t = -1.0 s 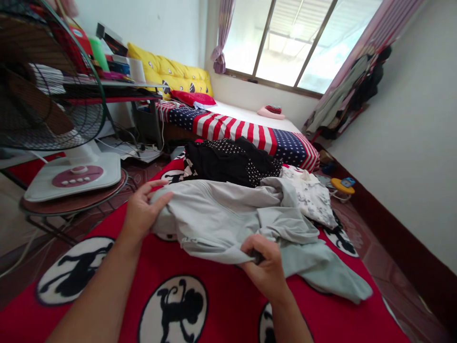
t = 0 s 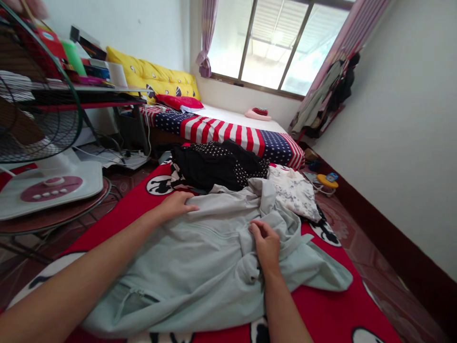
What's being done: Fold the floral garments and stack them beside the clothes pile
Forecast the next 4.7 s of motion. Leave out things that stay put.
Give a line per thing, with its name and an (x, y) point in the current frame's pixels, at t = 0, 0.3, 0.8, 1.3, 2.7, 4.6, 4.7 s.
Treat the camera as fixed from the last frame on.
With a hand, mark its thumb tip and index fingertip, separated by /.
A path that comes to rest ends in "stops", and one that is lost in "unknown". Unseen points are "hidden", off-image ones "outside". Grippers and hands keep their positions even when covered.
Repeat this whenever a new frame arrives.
pale gray-green jacket: (211, 259) (219, 267) (223, 268) (197, 248) (199, 265) hidden (196, 246)
left hand: (198, 206)/(196, 203) (199, 293)/(198, 292) (205, 268)/(212, 223) (168, 164)/(173, 152) (227, 244)/(235, 223) unknown
right hand: (253, 224)/(251, 223) (262, 221)/(259, 221) (259, 222)/(256, 222) (262, 222)/(258, 222) (376, 308)/(383, 311) unknown

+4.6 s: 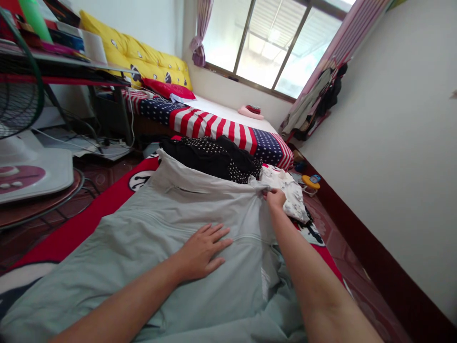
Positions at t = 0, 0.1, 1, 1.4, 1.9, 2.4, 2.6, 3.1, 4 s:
pale gray-green jacket: hidden (186, 248) (195, 259) (198, 262) (190, 261) (194, 265) (196, 263) (190, 265) (206, 263)

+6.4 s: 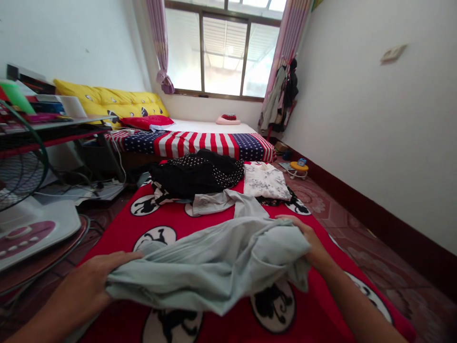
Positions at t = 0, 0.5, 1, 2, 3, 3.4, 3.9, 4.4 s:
pale gray-green jacket: (218, 259) (203, 276) (203, 269) (203, 258) (188, 259) (184, 250) (186, 254) (197, 253)
right hand: (282, 233)/(276, 217) (247, 238)/(243, 236) unknown

